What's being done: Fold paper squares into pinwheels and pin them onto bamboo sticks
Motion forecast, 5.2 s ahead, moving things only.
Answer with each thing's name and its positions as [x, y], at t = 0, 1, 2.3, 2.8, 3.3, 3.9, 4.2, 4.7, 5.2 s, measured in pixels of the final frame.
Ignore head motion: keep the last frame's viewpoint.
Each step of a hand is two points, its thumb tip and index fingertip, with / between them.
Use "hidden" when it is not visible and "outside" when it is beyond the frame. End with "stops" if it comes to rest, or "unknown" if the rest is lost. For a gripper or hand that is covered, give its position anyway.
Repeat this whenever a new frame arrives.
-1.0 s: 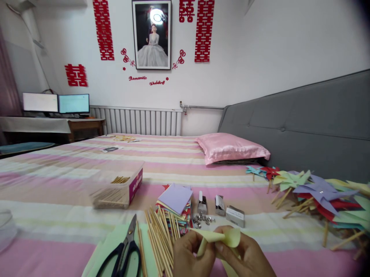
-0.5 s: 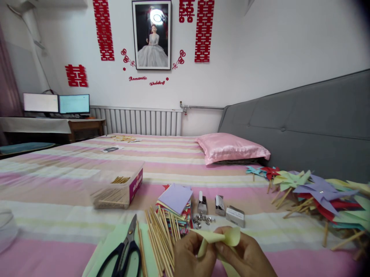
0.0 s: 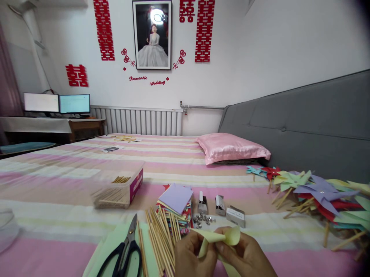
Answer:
pale yellow paper pinwheel: [219, 238] [219, 235] [225, 233] [226, 233] [227, 232] [233, 236] [249, 261] [244, 264] [243, 264]
bamboo stick: hidden hidden hidden hidden [173, 231] [187, 219] [203, 230] [212, 244] [216, 248]
left hand: [213, 243]/[217, 245] [219, 246]/[216, 253] [177, 240]/[186, 247] [178, 236]/[189, 238] [166, 228]/[175, 231] [186, 224]/[191, 218] [204, 236]/[212, 220] [210, 245]/[211, 253] [212, 249]/[209, 259]
right hand: [217, 240]/[213, 236] [217, 242]/[210, 233] [221, 235]/[218, 236] [221, 234]/[217, 234] [223, 233]/[220, 234] [231, 239]/[227, 236] [242, 257]/[242, 260] [242, 256]/[242, 255] [242, 262]/[241, 255]

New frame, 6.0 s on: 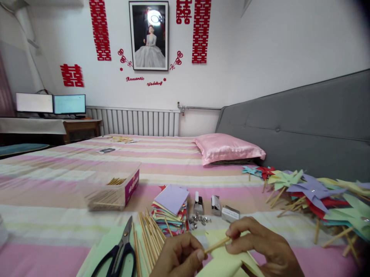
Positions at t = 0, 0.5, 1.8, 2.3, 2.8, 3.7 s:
right hand: [233, 265]/[231, 253] [231, 259]/[230, 252] [235, 261]/[232, 253] [236, 263]/[232, 257] [234, 269]/[232, 257] [236, 267]/[234, 261]

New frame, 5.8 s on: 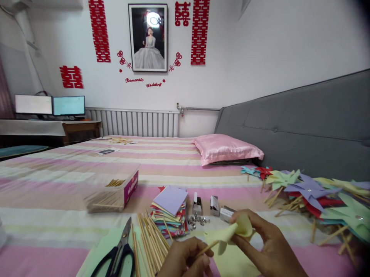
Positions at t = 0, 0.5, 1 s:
pale yellow paper pinwheel: [234, 232] [209, 202] [213, 204]
bamboo stick: [205, 250] [204, 230] [208, 230]
left hand: [213, 256]/[212, 262] [209, 235]/[209, 246] [214, 237]/[214, 248]
right hand: [230, 231]/[231, 227] [229, 217]/[228, 210] [224, 220]/[225, 229]

